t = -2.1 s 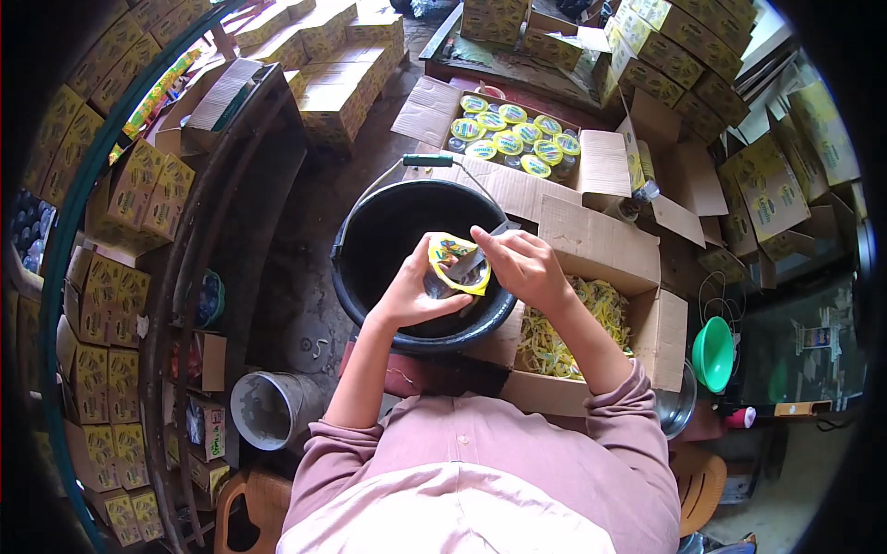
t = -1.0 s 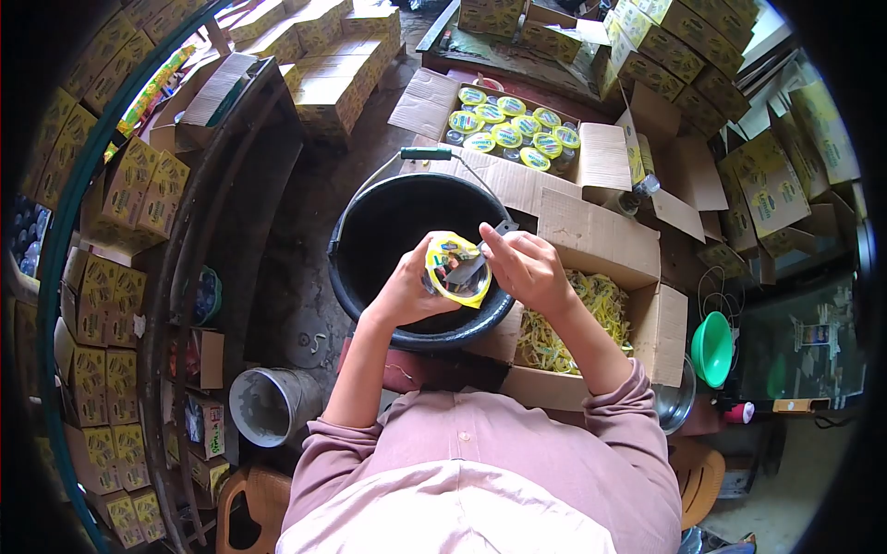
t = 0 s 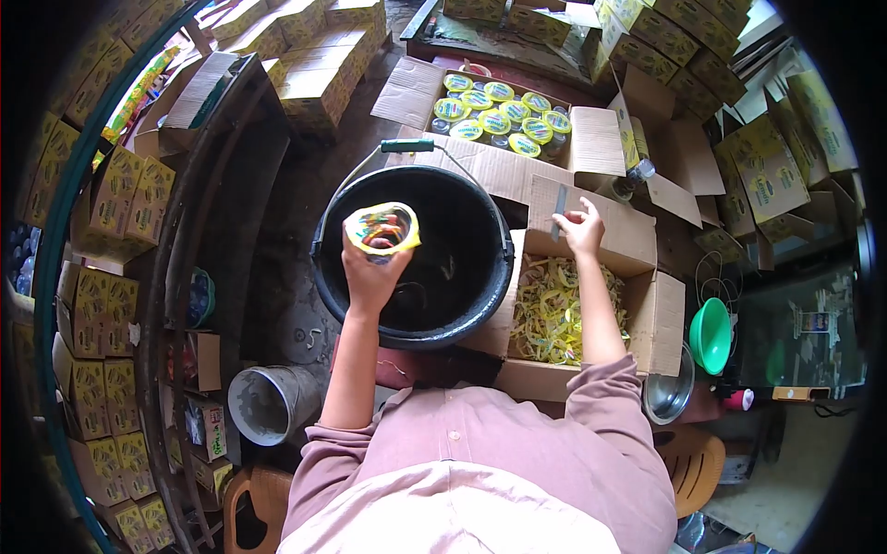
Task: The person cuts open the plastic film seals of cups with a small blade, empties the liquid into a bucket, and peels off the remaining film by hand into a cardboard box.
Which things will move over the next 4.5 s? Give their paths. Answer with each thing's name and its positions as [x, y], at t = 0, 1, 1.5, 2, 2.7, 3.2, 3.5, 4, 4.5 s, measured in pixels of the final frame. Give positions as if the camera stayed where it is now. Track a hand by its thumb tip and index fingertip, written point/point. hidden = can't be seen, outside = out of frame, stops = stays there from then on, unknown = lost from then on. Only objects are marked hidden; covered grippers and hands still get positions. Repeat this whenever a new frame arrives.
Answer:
clear plastic cup with yellow rim: [383, 233] [373, 235] [380, 234] [388, 230] [419, 255] [421, 260] [416, 264] [431, 278] [433, 276]
left hand: [409, 244]/[382, 220] [399, 241]/[371, 220] [405, 242]/[371, 215] [412, 243]/[374, 212] [437, 278]/[420, 231] [442, 279]/[424, 233] [434, 294]/[429, 245] [440, 303]/[436, 265] [438, 302]/[435, 260]
right hand: [554, 215]/[579, 195] [437, 275]/[432, 271] [422, 275]/[414, 267] [476, 257]/[474, 254] [474, 272]/[498, 262] [431, 246]/[449, 247] [435, 256]/[452, 256] [422, 257]/[435, 248] [423, 253]/[436, 249]

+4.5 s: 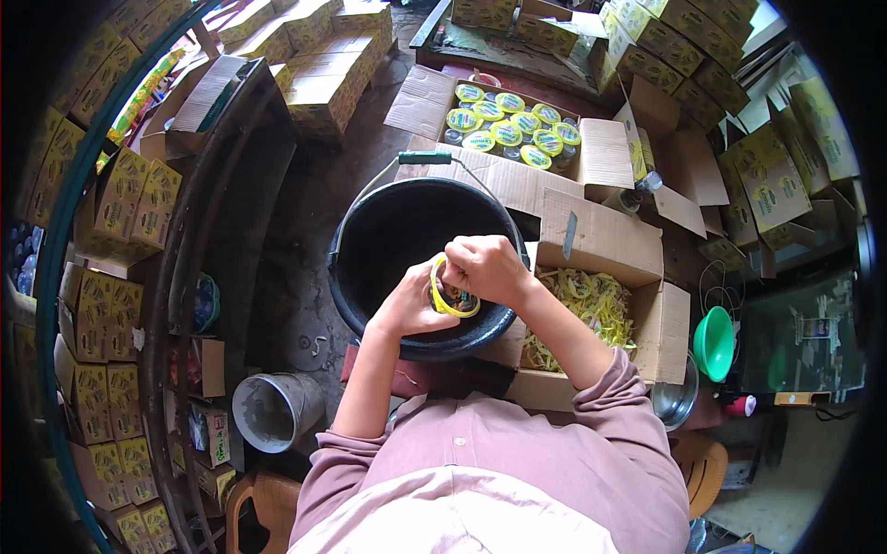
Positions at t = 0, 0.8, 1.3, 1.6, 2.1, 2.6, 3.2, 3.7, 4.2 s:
clear plastic cup with yellow rim: [453, 289] [450, 276] [433, 262] [434, 266] [436, 286] [424, 278] [427, 275] [442, 275] [446, 282]
left hand: [459, 315]/[456, 273] [470, 299]/[455, 255] [460, 270]/[435, 237] [460, 282]/[442, 245] [456, 312]/[455, 268] [442, 308]/[441, 257] [444, 302]/[440, 253] [457, 298]/[455, 259] [460, 316]/[467, 273]
right hand: [444, 267]/[457, 263] [459, 262]/[491, 256] [453, 256]/[448, 260] [455, 267]/[454, 275] [465, 302]/[479, 316] [564, 237]/[557, 237] [535, 305]/[543, 300] [454, 264]/[471, 274] [471, 275]/[477, 283]

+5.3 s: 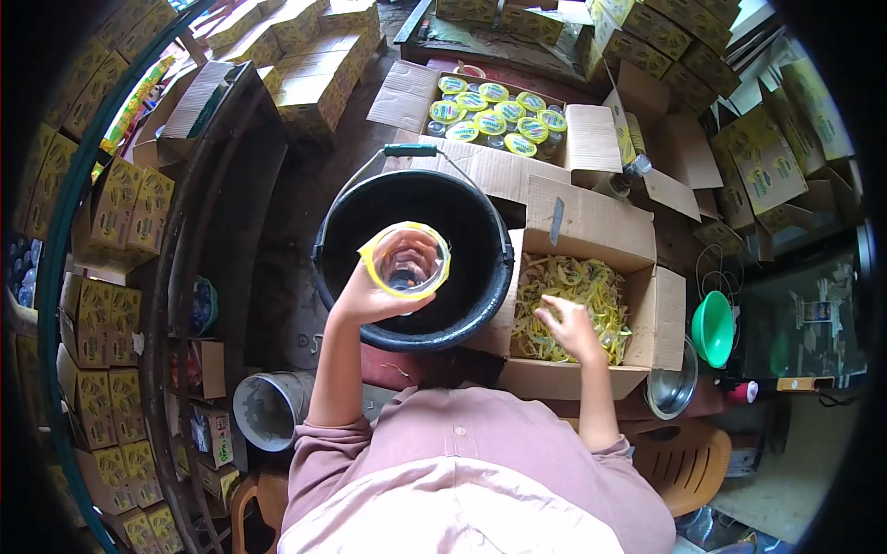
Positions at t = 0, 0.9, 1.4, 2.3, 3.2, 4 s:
clear plastic cup with yellow rim: [407, 260] [441, 281] [423, 278] [434, 280] [440, 287] [441, 289]
left hand: [434, 300]/[430, 243] [458, 296]/[444, 249] [464, 305]/[440, 247] [443, 291]/[431, 253] [459, 315]/[439, 247] [460, 297]/[436, 252]
right hand: [540, 312]/[548, 299] [470, 258]/[480, 262] [471, 270]/[469, 281] [454, 289]/[463, 279] [459, 289]/[465, 278] [460, 284]/[462, 278]

